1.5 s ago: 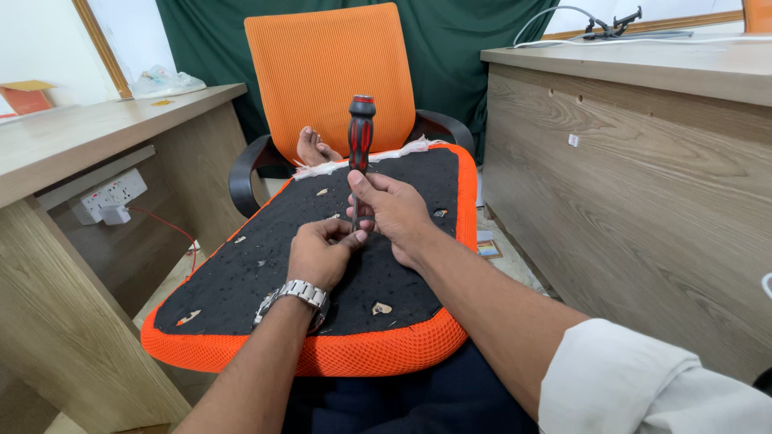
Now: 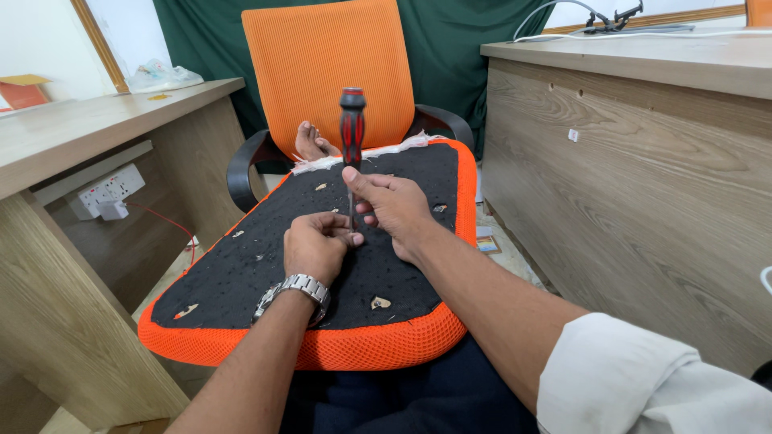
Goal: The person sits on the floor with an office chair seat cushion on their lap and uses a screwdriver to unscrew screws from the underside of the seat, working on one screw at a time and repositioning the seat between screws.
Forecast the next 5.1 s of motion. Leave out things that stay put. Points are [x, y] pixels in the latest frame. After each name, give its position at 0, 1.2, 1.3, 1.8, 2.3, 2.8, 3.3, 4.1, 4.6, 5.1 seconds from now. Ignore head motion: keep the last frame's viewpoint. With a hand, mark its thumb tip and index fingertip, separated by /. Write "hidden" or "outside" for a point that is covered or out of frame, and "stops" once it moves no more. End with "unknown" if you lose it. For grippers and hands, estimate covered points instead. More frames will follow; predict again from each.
left hand: [359, 237]/[351, 226] [358, 231]/[357, 230] [357, 233]/[355, 228] [335, 233]/[345, 220] [335, 243]/[349, 221] [338, 244]/[351, 224] [346, 233]/[356, 221] [348, 235]/[349, 231] [353, 233]/[349, 229] [355, 237]/[349, 232]
right hand: [346, 172]/[345, 189] [355, 170]/[347, 184] [354, 172]/[345, 183] [346, 163]/[342, 179] [346, 170]/[346, 185] [356, 164]/[355, 178] [344, 172]/[344, 190] [337, 181]/[336, 197] [342, 170]/[332, 175] [347, 172]/[338, 179]

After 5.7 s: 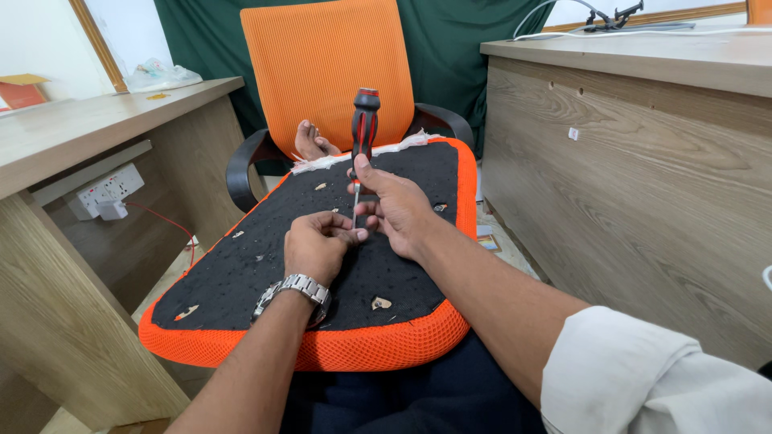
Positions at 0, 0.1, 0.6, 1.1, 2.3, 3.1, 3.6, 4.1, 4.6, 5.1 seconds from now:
red and black screwdriver: [361, 158] [354, 158] [354, 157] [357, 158] [343, 160] [358, 159] [352, 157] [345, 159] [339, 153] [341, 160]
left hand: [359, 237]/[350, 232] [363, 228]/[366, 227] [362, 234]/[352, 230] [363, 240]/[352, 238] [360, 235]/[353, 232] [362, 234]/[350, 234] [361, 231]/[349, 231] [360, 229]/[361, 231] [354, 220]/[359, 224] [355, 223]/[361, 221]
right hand: [364, 158]/[352, 179] [353, 162]/[344, 182] [350, 162]/[342, 176] [352, 162]/[344, 177] [351, 169]/[338, 174] [351, 165]/[343, 181] [358, 161]/[347, 174] [352, 170]/[339, 176] [336, 161]/[330, 175] [348, 167]/[336, 179]

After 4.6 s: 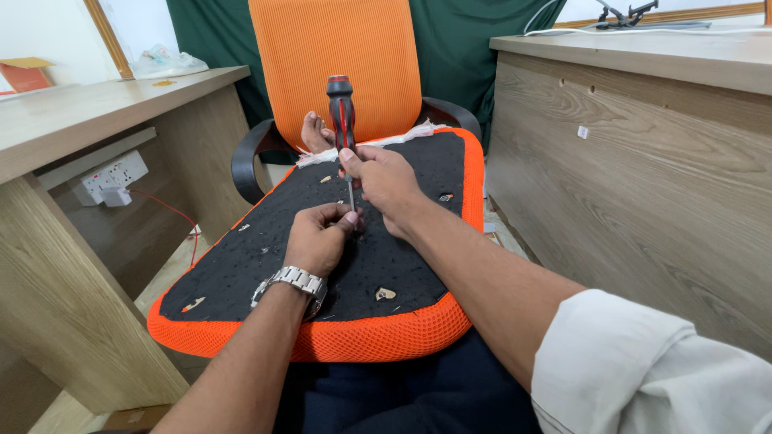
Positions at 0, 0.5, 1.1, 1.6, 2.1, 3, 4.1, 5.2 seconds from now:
red and black screwdriver: [346, 143] [348, 150] [350, 147] [358, 146] [352, 146] [353, 145] [379, 152] [385, 149]
left hand: [358, 211]/[363, 215] [360, 214]/[366, 213] [366, 220]/[367, 213] [361, 225]/[363, 218] [364, 227]/[354, 227] [363, 225]/[359, 218] [346, 210]/[352, 215] [353, 240]/[361, 225]
right hand: [342, 151]/[336, 166] [354, 157]/[342, 169] [357, 156]/[345, 166] [361, 156]/[350, 168] [355, 160]/[347, 170] [359, 157]/[347, 171] [367, 155]/[363, 171] [372, 155]/[368, 171]

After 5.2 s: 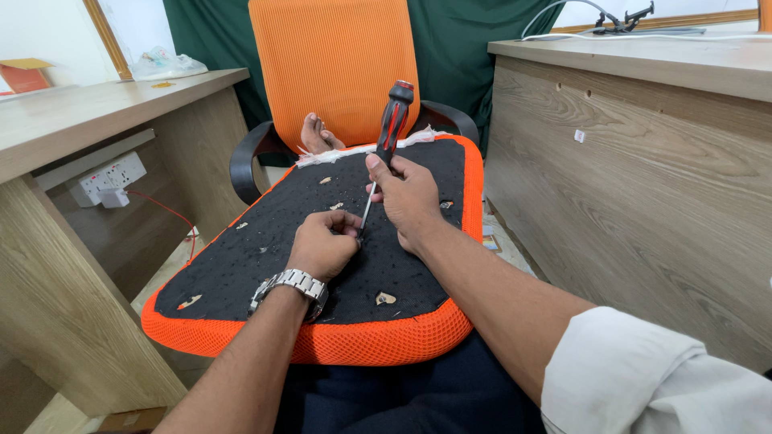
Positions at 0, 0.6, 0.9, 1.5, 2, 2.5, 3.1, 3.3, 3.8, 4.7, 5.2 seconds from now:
red and black screwdriver: [384, 152] [390, 150] [388, 150] [403, 140] [397, 147] [383, 147] [383, 149] [394, 150] [406, 148] [413, 155] [380, 151]
orange seat cushion with black underside: [339, 245] [339, 245] [339, 245] [339, 245] [339, 245] [339, 245] [339, 245] [339, 245] [339, 245] [343, 220] [332, 216]
small black screw: [359, 239] [361, 235] [363, 233] [363, 217] [367, 227] [361, 229] [365, 234] [372, 230] hidden hidden [357, 215]
left hand: [351, 243]/[359, 228] [352, 242]/[364, 236] [355, 240]/[362, 232] [350, 226]/[344, 224] [340, 224]/[342, 221] [341, 223]/[339, 212] [362, 235]/[357, 223] [371, 236]/[365, 226] [402, 248]/[399, 233] [360, 233]/[357, 223] [323, 219]/[317, 211]
right hand: [370, 158]/[366, 173] [375, 154]/[371, 172] [372, 155]/[368, 170] [386, 144]/[380, 156] [381, 154]/[378, 168] [369, 157]/[376, 138] [370, 159]/[387, 127] [380, 158]/[399, 125] [392, 154]/[411, 120] [396, 169]/[405, 155] [369, 166]/[382, 140]

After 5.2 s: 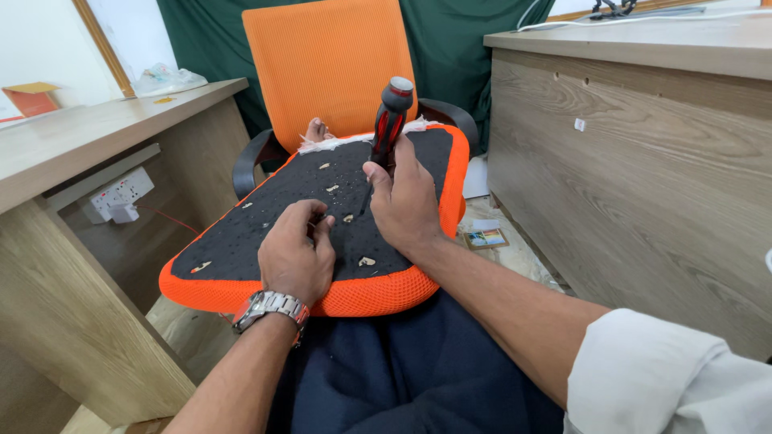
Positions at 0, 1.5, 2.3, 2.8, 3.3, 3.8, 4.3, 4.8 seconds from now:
red and black screwdriver: [381, 149] [409, 146] [447, 148] [400, 141] [366, 131] [355, 135] stops
small black screw: [361, 215] [391, 243] [395, 223] [377, 240] stops
left hand: [327, 220]/[321, 212] [373, 239]/[365, 232] [364, 217]/[356, 211] [371, 247]/[374, 233] [371, 248]/[371, 236] [378, 255]/[376, 240] stops
right hand: [370, 165]/[382, 138] [399, 160]/[397, 142] [431, 157]/[450, 135] [390, 155]/[390, 144] [366, 152]/[359, 131] [356, 158]/[349, 136] [359, 157]/[347, 132] [357, 157]/[347, 126]

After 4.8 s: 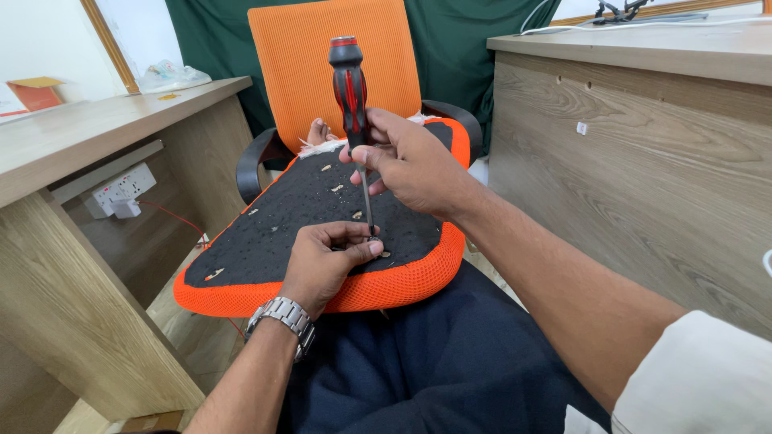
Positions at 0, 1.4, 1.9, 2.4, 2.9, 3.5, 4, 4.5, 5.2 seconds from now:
red and black screwdriver: [357, 130] [365, 140] [348, 143] [351, 141] [354, 142] [352, 143] [357, 142] [360, 141] [366, 141]
small black screw: [373, 236] [379, 253] stops
left hand: [379, 248]/[379, 234] [381, 217]/[378, 220] stops
right hand: [359, 152]/[349, 122] [333, 169]/[350, 155] [332, 162]/[334, 151] [341, 161]/[350, 159] [343, 156]/[352, 158] [348, 148]/[340, 156] [359, 139]/[347, 153] [363, 142]/[346, 146] [347, 159]/[355, 156]

